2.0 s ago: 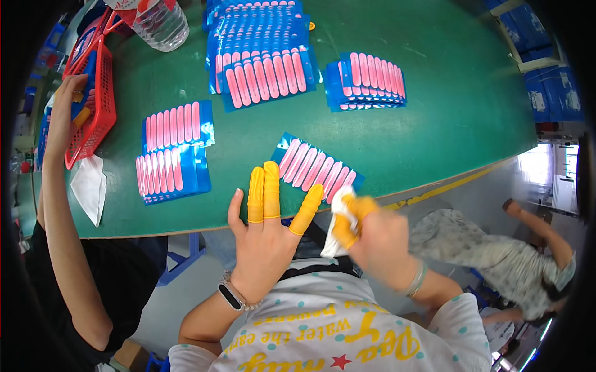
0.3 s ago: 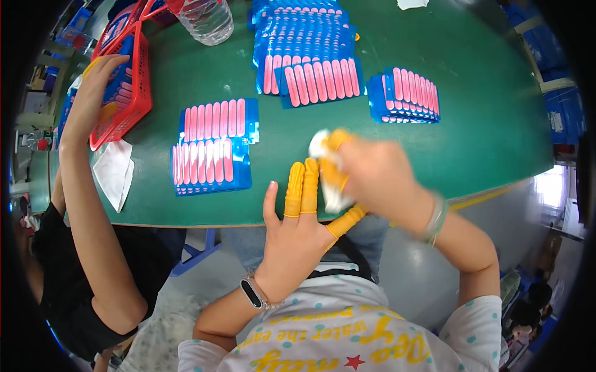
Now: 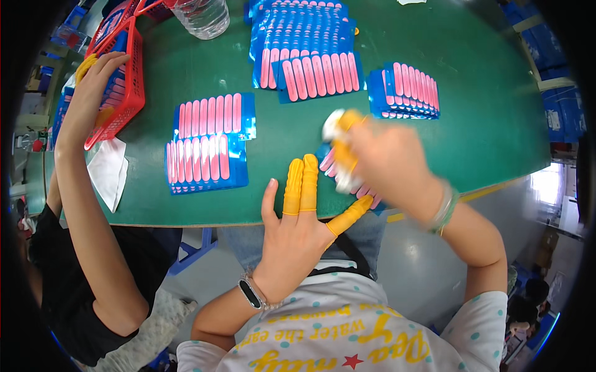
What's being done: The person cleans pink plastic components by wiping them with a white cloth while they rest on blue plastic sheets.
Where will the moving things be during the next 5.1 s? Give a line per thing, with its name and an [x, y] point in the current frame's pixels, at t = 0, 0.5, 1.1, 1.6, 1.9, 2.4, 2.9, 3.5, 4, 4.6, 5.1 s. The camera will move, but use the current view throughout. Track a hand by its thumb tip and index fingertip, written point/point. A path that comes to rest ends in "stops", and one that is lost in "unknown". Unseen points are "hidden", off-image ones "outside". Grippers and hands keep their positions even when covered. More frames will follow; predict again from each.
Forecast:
white wiping cloth: [339, 149] [325, 166] [371, 147] [380, 157] [367, 193] [380, 204] [390, 208] [438, 214] [446, 173] [443, 170] [441, 162]
single blue sheet of pink strips: [346, 175] [346, 155] [353, 171] [349, 166] [346, 163] [350, 166] [351, 168] [351, 172] [351, 184] [325, 163] [207, 157]
left hand: [333, 219]/[353, 204] [325, 216]/[356, 200] [330, 212]/[328, 179] [321, 212]/[343, 182] [320, 214]/[344, 184] [321, 213]/[343, 185] [323, 212]/[349, 189] [323, 214]/[346, 192] [327, 226]/[338, 209] [347, 228]/[307, 178] [238, 170]/[188, 132]
right hand: [341, 157]/[350, 148] [343, 165]/[355, 162] [366, 160]/[374, 147] [380, 162]/[393, 158] [371, 187]/[388, 187] [374, 202]/[389, 189] [382, 202]/[397, 189] [438, 196]/[442, 187] [453, 162]/[461, 155] [451, 165]/[458, 158] [452, 154]/[454, 149]

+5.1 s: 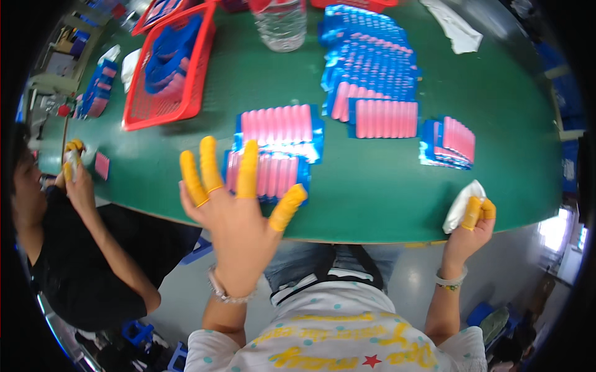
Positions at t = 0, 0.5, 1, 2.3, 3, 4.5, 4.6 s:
white wiping cloth: [462, 206] [407, 200] stops
stack of blue sheets with pink strips: [450, 142] [450, 142] [441, 151] [449, 157] [450, 155] [448, 164] [448, 169]
left hand: [296, 193]/[252, 148] [383, 219]/[384, 172] [401, 228]/[416, 183] [423, 156]/[435, 134] [423, 154]/[434, 130] [440, 174]/[437, 143] [432, 173]/[433, 146]
right hand: [472, 200]/[474, 196] [440, 181]/[472, 133] [447, 178]/[455, 117] [449, 178]/[453, 139] [450, 176]/[454, 135] [446, 183]/[459, 141] [445, 188]/[455, 146]

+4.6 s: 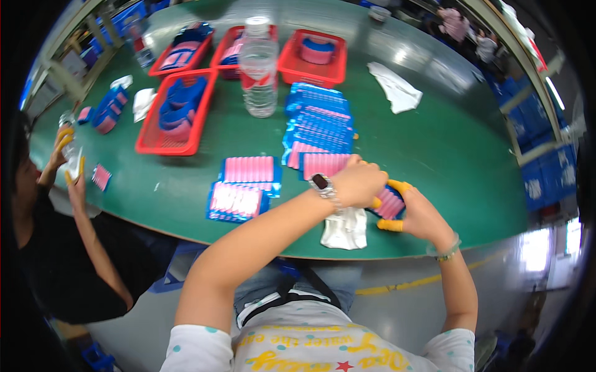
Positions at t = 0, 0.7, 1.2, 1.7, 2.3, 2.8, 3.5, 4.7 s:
stack of blue sheets with pink strips: [388, 203] [238, 201] [233, 215] [239, 224] [241, 221] [240, 211] [248, 232] [253, 181]
stack of blue sheets with pink strips: [237, 204] [237, 204] [232, 219] [239, 227] hidden hidden hidden hidden
stack of blue sheets with pink strips: [250, 172] [250, 172] [250, 172] [250, 172] [250, 172] [250, 172] [263, 173] [224, 185]
left hand: [375, 207]/[376, 187] [233, 212]/[221, 162] [221, 232]/[215, 190] [225, 234]/[217, 194] [226, 236]/[224, 199] [238, 237]/[235, 196] [254, 192]/[259, 151] [242, 193]/[241, 173]
right hand: [386, 218]/[393, 184] [252, 209]/[260, 182] [243, 223]/[250, 195] [250, 235]/[254, 199] [249, 232]/[251, 201] [258, 229]/[244, 195] [276, 239]/[249, 227] [254, 204]/[262, 164]

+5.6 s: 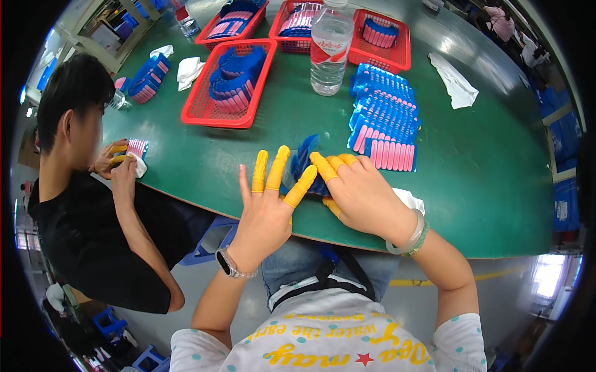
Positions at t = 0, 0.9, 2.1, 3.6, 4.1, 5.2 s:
stack of blue sheets with pink strips: [309, 167] [306, 123] [220, 85] [223, 82] [219, 71] [214, 62]
left hand: [281, 206]/[308, 169] [237, 107]/[232, 105] [214, 115]/[204, 109] [203, 109]/[197, 110] [198, 115]/[205, 101] [207, 107]/[223, 93]
right hand: [326, 197]/[320, 164] [300, 131]/[304, 104] [223, 102]/[217, 78] [209, 101]/[217, 82] [220, 75]/[218, 71] [219, 67]/[219, 61]

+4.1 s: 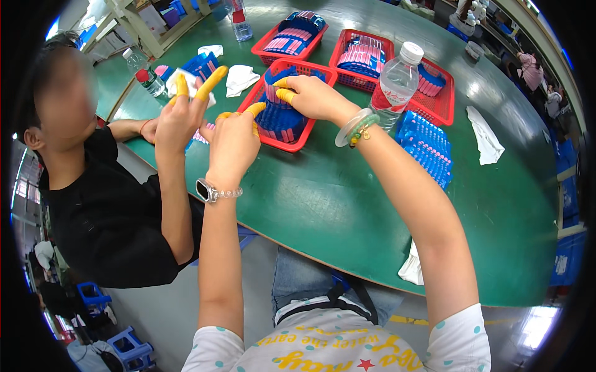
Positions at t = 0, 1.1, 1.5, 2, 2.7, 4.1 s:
stack of blue sheets with pink strips: [278, 87] [274, 78] [273, 73] [274, 78] [281, 91] [286, 90]
left hand: [250, 128]/[259, 114] [260, 121]/[277, 110] [267, 117]/[280, 109] [264, 120]/[281, 107] [261, 126]/[266, 117] [262, 126]/[270, 110]
right hand: [279, 93]/[276, 86] [281, 85]/[280, 78] [286, 78]/[289, 73] [286, 80]/[284, 72] [295, 98]/[284, 80] [305, 97]/[300, 89]

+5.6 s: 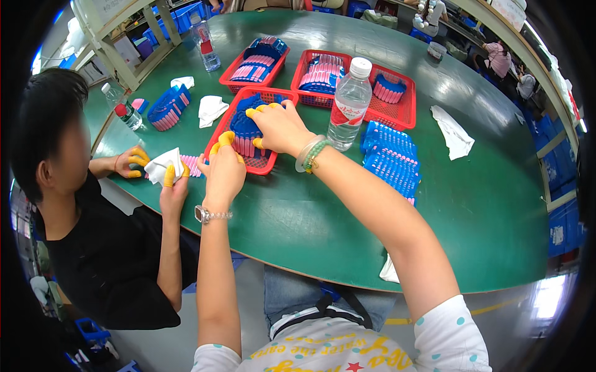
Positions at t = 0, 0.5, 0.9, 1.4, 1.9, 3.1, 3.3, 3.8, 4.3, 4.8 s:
white wiping cloth: [389, 270] [389, 270] [389, 270] [389, 270] [389, 270] [410, 251] [405, 232] [401, 207] [387, 212] [413, 206]
left hand: [234, 160]/[232, 141] [235, 160]/[240, 147] [235, 154]/[239, 145] [232, 154]/[235, 150] [300, 202]/[308, 185] [391, 262]/[399, 252] [387, 251]/[394, 238] [380, 247]/[392, 222] [370, 236]/[357, 198] [383, 230]/[390, 196]
right hand: [260, 141]/[251, 117] [259, 145]/[255, 119] [312, 178]/[309, 150] [356, 205]/[352, 180] [378, 237]/[377, 216] [405, 256]/[410, 248] [399, 244]/[405, 233] [386, 221]/[395, 211] [387, 221]/[395, 207] [410, 220]/[402, 202]

